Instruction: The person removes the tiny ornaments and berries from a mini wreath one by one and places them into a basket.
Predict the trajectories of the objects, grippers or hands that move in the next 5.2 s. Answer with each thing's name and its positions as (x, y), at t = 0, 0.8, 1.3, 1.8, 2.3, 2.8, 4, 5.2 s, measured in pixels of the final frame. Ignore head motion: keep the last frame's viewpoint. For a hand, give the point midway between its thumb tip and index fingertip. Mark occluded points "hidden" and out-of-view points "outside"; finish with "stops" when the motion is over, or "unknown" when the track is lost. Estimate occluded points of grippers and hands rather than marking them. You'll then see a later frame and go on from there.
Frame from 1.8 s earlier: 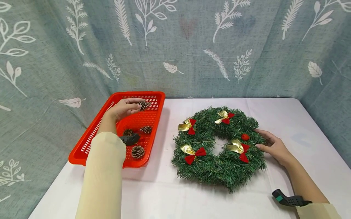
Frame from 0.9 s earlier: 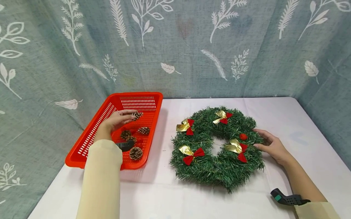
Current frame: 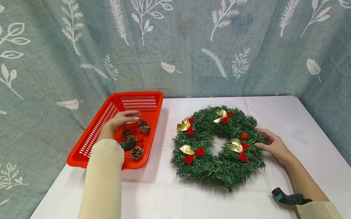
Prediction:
left hand: (132, 115) (132, 111) (139, 103) (148, 97) (159, 95) (175, 99) (204, 106) (234, 124)

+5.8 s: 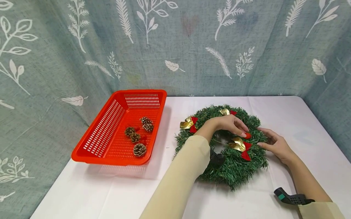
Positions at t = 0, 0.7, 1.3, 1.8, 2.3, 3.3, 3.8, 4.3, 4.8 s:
small red ball ornament: (247, 136) (247, 135) (243, 130) (238, 126) (230, 122) (209, 111) (202, 108) (190, 106) (177, 104)
left hand: (239, 134) (240, 134) (237, 130) (231, 125) (223, 122) (203, 111) (196, 108) (184, 106) (172, 104)

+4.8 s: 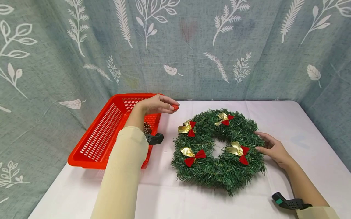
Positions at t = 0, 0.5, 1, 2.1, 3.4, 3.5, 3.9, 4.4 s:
small red ball ornament: (175, 108) (161, 109) (148, 110) (132, 116) hidden hidden hidden hidden
left hand: (170, 107) (156, 109) (142, 109) (127, 117) (127, 118) (128, 118) (128, 118) (129, 113)

